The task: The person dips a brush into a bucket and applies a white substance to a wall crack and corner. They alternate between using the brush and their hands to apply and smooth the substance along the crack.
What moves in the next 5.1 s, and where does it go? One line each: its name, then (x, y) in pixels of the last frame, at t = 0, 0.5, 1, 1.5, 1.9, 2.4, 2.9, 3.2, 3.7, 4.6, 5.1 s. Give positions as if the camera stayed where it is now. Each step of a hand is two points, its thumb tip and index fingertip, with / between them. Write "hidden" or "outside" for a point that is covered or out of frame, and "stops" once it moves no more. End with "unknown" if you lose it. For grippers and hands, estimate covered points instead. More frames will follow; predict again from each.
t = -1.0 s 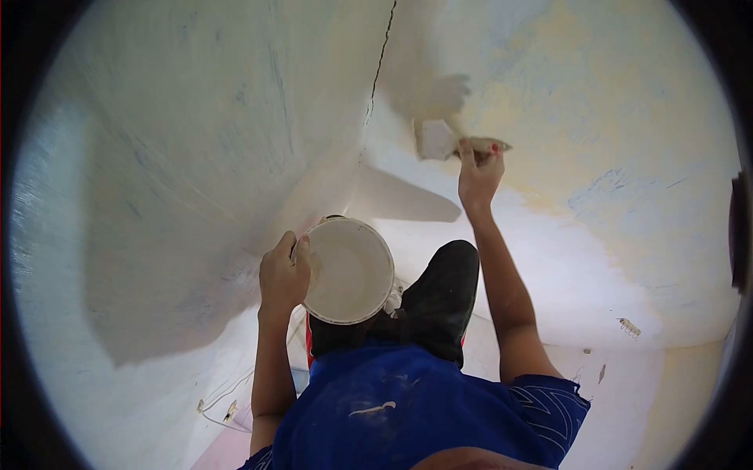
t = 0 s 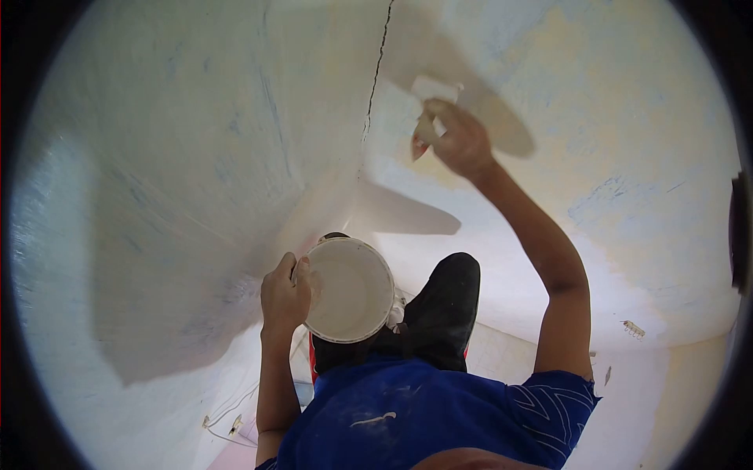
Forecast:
flat paintbrush with red-tipped handle: (431, 113) (407, 163) (419, 132) (396, 181) (423, 125) (392, 189) (407, 150) (381, 192) (446, 77) (506, 73) (423, 203)
right hand: (427, 132)/(427, 128) (404, 166)/(405, 163) (410, 161)/(413, 156) (395, 193)/(393, 189) (418, 149)/(417, 144) (388, 201)/(390, 200) (405, 168)/(405, 164) (374, 207)/(375, 203) (445, 98)/(440, 92) (502, 88)/(497, 80) (419, 219)/(418, 214)

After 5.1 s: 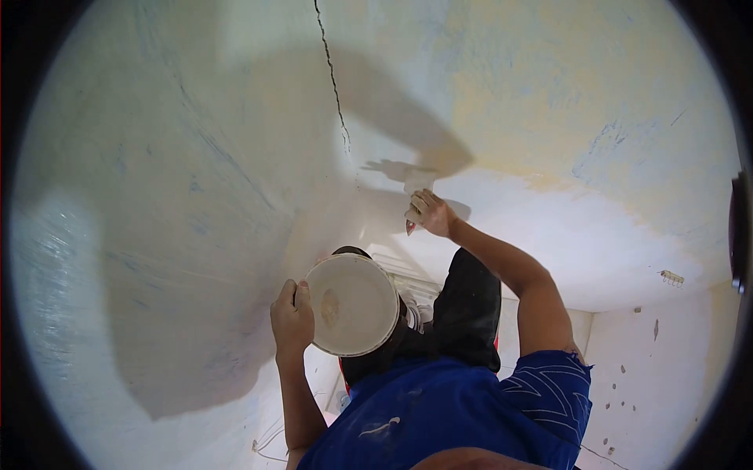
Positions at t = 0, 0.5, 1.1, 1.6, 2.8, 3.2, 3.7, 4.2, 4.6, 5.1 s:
flat paintbrush with red-tipped handle: (415, 200) (447, 106) (415, 207) (453, 118) (479, 1) (426, 155) outside (457, 132) (455, 112) (451, 79)
right hand: (415, 216)/(413, 212) (446, 125)/(446, 126) (415, 222)/(412, 219) (448, 148)/(448, 144) (477, 25)/(470, 9) (431, 166)/(429, 163) outside (448, 132)/(450, 123) unknown

